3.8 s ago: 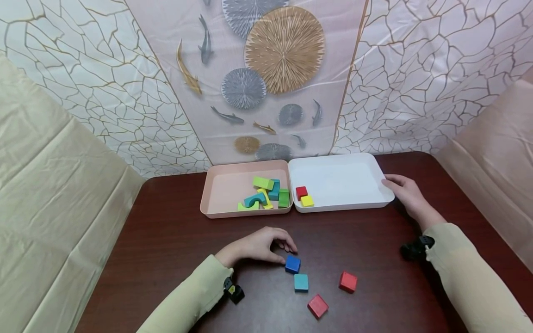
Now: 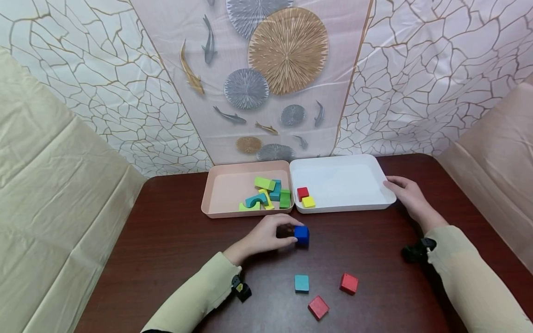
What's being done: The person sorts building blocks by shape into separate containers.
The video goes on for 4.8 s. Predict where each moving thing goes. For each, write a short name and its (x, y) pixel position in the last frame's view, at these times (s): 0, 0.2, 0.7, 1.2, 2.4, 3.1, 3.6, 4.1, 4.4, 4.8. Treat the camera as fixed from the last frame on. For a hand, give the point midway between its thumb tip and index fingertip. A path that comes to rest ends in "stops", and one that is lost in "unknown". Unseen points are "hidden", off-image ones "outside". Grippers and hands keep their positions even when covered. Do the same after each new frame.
dark blue cube block: (301, 235) (302, 231) (305, 222) (310, 213) (318, 195) (321, 197) stops
left hand: (305, 232) (305, 228) (308, 221) (312, 212) (321, 194) (324, 196) stops

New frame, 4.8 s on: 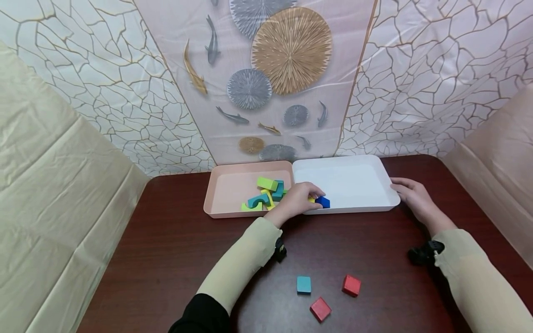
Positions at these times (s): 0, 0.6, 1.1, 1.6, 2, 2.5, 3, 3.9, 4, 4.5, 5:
left hand: (328, 201) (327, 198) (326, 196) (324, 198) (324, 202) (323, 209) (323, 216) (320, 230) (320, 231) (317, 240) (313, 247)

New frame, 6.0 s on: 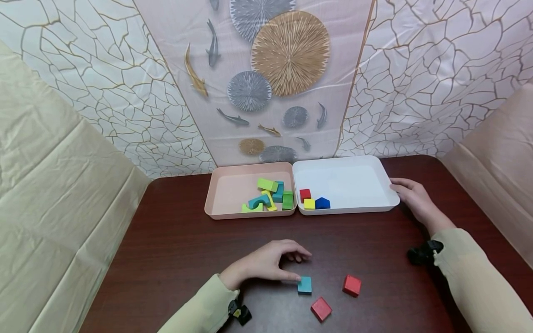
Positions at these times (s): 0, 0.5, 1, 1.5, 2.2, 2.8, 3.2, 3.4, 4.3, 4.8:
teal cube block: (305, 285) (305, 285) (305, 285) (305, 285) (305, 284) (306, 283) (306, 279) (306, 275) (308, 256) (309, 246)
left hand: (310, 265) (310, 275) (310, 281) (309, 283) (309, 283) (309, 280) (310, 275) (310, 271) (313, 252) (314, 240)

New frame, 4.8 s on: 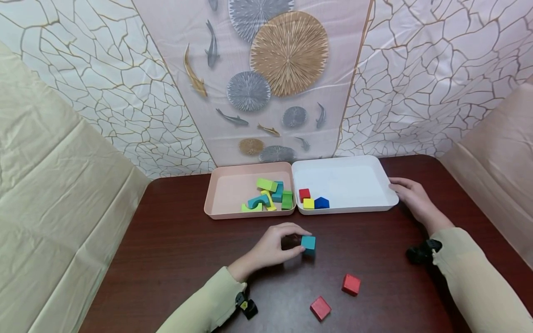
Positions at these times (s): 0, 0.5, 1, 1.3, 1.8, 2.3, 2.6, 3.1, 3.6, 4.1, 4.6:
teal cube block: (308, 245) (311, 233) (314, 219) (313, 209) (316, 198) (315, 192) (314, 189) (316, 187) (317, 189) (316, 193) (315, 194)
left hand: (313, 240) (315, 229) (317, 216) (317, 206) (319, 196) (319, 189) (318, 187) (319, 185) (320, 187) stops

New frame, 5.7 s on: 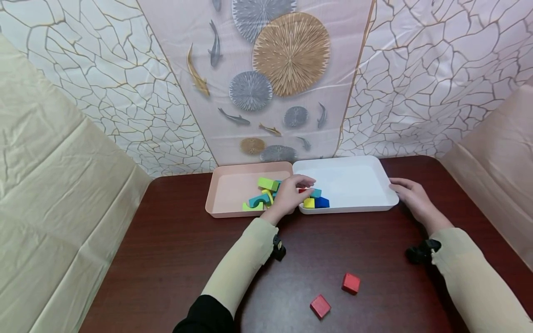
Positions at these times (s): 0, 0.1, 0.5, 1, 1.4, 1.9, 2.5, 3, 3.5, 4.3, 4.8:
left hand: (319, 186) (319, 186) (319, 188) (323, 197) (324, 204) (327, 217) (325, 231) (327, 241) (326, 252) (328, 273) (328, 288)

